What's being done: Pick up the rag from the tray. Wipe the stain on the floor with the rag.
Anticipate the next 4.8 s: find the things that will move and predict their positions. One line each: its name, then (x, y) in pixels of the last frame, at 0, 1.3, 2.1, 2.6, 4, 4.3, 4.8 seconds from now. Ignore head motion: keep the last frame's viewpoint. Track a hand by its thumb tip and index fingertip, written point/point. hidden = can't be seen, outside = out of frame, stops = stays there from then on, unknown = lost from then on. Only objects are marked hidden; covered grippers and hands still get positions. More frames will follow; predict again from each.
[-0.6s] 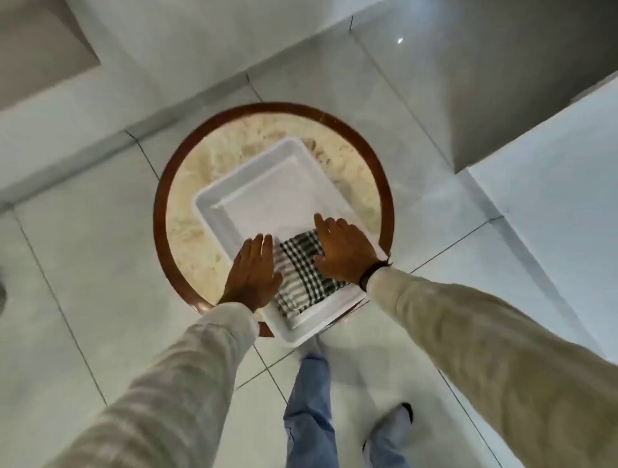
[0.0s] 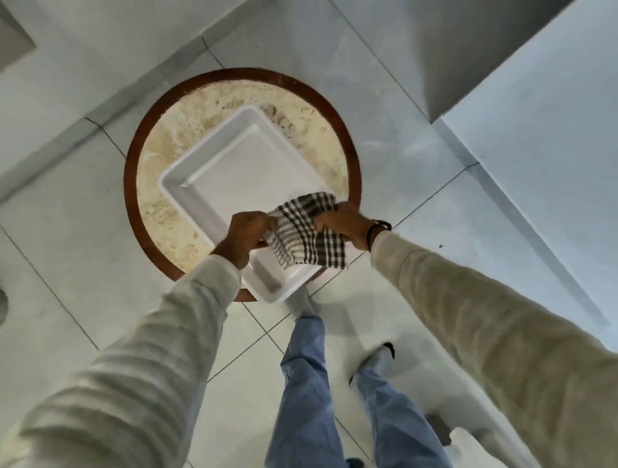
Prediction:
black and white checkered rag: (306, 231) (445, 296) (450, 284) (449, 272) (441, 271) (454, 260) (446, 252)
left hand: (273, 230)/(276, 229) (406, 264)/(412, 251) (404, 260)/(411, 246) stops
right hand: (317, 228)/(316, 226) (429, 293)/(441, 282) (433, 278)/(448, 271) (430, 269)/(443, 259) (422, 267)/(436, 258) (438, 256)/(450, 247) (434, 250)/(443, 239)

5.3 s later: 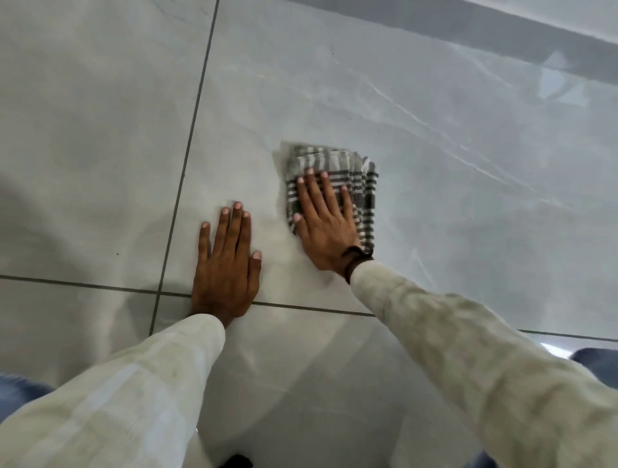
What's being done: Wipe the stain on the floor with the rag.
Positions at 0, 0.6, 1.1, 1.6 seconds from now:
black and white checkered rag: (331, 196) (318, 214) (339, 245) hidden
right hand: (298, 215)/(303, 179) (291, 247)/(287, 211) (329, 282)/(326, 273) unknown

